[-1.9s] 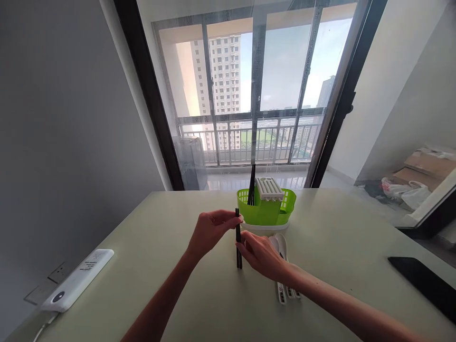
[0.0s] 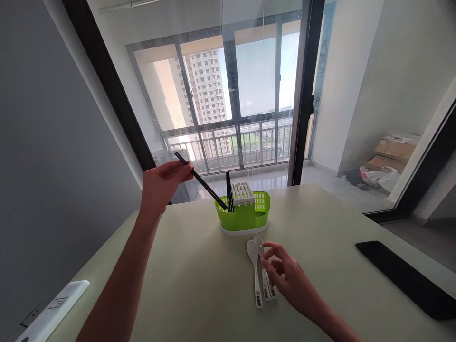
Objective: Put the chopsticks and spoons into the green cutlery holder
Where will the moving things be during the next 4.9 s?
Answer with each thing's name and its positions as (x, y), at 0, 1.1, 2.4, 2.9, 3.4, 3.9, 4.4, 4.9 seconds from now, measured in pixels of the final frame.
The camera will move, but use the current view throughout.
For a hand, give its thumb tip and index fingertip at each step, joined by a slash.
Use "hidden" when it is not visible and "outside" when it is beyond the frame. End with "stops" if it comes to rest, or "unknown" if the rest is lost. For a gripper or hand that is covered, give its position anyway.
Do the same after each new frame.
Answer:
pair of black chopsticks: (202, 181) (225, 190) hidden hidden hidden hidden hidden hidden
white spoon: (255, 270) (255, 270) (255, 270) (242, 255) (219, 191) (224, 209) (229, 211) (229, 211)
left hand: (196, 167)/(190, 164) (229, 183)/(225, 181) (206, 223)/(209, 230) (208, 227)/(211, 233) (209, 228)/(212, 235) stops
right hand: (264, 261)/(261, 249) (293, 271)/(289, 265) (253, 244)/(253, 243) (237, 228)/(239, 231) (227, 177)/(229, 175) (231, 207)/(227, 210) (234, 216)/(226, 212) (262, 235)/(263, 232)

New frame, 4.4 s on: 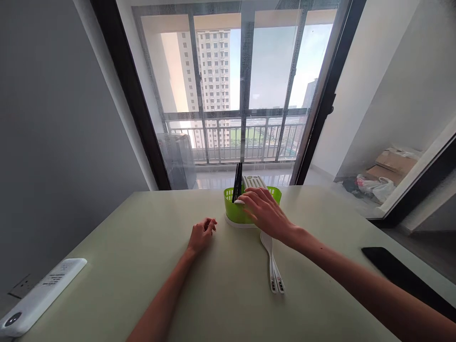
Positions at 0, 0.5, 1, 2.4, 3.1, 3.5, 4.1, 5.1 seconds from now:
white spoon: (271, 261) (271, 261) (270, 258) (237, 181) (228, 194) (228, 197) (226, 203) (226, 203)
white spoon: (276, 268) (276, 268) (276, 267) (228, 230) (225, 228) (224, 233) (218, 250) (224, 190)
left hand: (216, 220)/(218, 226) (216, 220)/(219, 226) (220, 222)/(221, 228) (225, 220)/(233, 227) (222, 220)/(231, 225) (223, 223)/(235, 228) (221, 238)/(216, 264) (217, 220)/(230, 227)
right hand: (247, 208)/(238, 202) (269, 229)/(270, 227) (262, 232)/(264, 237) (238, 169)/(242, 170) (233, 201)/(231, 199) (221, 200)/(219, 190) (219, 237)/(214, 230) (222, 196)/(224, 194)

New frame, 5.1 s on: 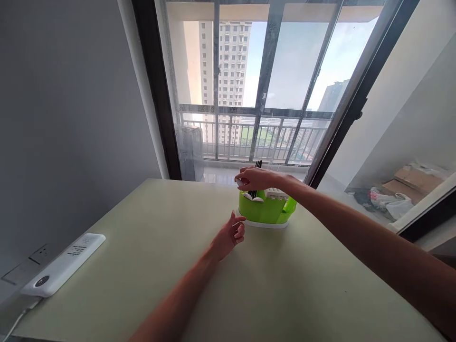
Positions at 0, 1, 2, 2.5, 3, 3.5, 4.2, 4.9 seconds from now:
green cutlery holder: (267, 206) (271, 206) (314, 201) stops
white spoon: (241, 184) (289, 184) stops
left hand: (234, 212)/(245, 220) (233, 211)/(241, 220) (236, 211)/(241, 221) (241, 214)/(242, 225) (251, 224)/(250, 237) stops
right hand: (240, 189)/(241, 188) (255, 177)/(255, 181) (280, 187)/(289, 195) (262, 226)/(272, 232) (264, 227)/(274, 234) stops

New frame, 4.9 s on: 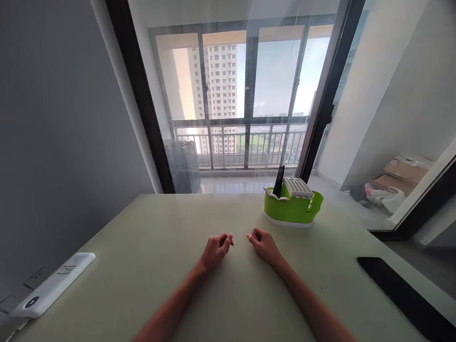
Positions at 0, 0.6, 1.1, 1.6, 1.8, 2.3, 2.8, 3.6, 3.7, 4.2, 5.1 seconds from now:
green cutlery holder: (292, 205) (292, 205) (292, 205) (292, 205) (292, 205) (292, 206) (272, 206) (237, 217) stops
bundle of black chopsticks: (279, 181) (279, 181) (279, 181) (279, 181) (279, 181) (279, 181) (279, 181) (279, 181) (279, 181) (279, 181) (221, 190)
left hand: (232, 236)/(233, 248) (233, 236)/(232, 248) (234, 237)/(233, 249) (234, 237)/(234, 250) (234, 237)/(234, 250) (234, 238)/(234, 250) (234, 238)/(235, 251) (238, 249)/(236, 259) (238, 251)/(235, 260) (227, 209)/(227, 215) (229, 174)/(225, 179)
right hand: (248, 235)/(257, 242) (248, 235)/(257, 242) (248, 234)/(258, 241) (280, 222)/(282, 227) (302, 221)/(321, 217) (292, 223)/(306, 212) (282, 223)/(285, 213) (255, 234)/(251, 223) (258, 233)/(256, 220) (259, 234)/(260, 234) (260, 233)/(259, 232)

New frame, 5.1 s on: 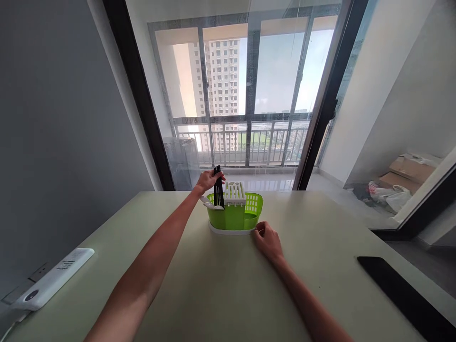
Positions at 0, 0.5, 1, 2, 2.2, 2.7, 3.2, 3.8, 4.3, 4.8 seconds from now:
bundle of black chopsticks: (218, 187) (176, 178) (139, 250) (142, 249) stops
white spoon: (217, 207) (217, 207) (217, 207) (217, 207) (217, 207) hidden hidden (197, 183) (173, 223) (173, 241)
white spoon: (209, 204) (209, 204) (209, 204) (209, 204) (209, 204) hidden hidden (195, 194) (157, 231) (159, 249)
white spoon: (204, 199) (204, 199) (204, 199) (204, 199) (204, 199) hidden hidden (193, 194) (151, 235) (155, 252)
left hand: (226, 171)/(223, 176) (164, 157)/(166, 161) (164, 220)/(160, 222) unknown

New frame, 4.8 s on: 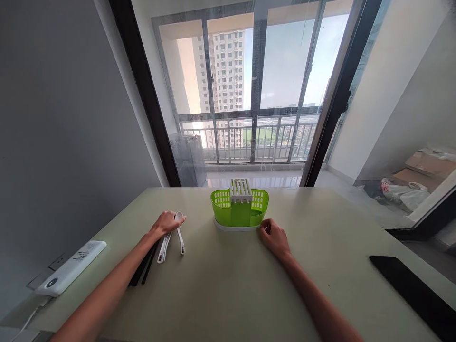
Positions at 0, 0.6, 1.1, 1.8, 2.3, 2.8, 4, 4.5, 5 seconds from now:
green cutlery holder: (240, 208) (240, 208) (240, 208) (208, 198) (177, 196) stops
left hand: (187, 217)/(177, 226) (186, 220)/(181, 224) (203, 199)/(201, 195) (212, 190)/(212, 183) (181, 186)/(180, 178) (241, 231)/(240, 219) unknown

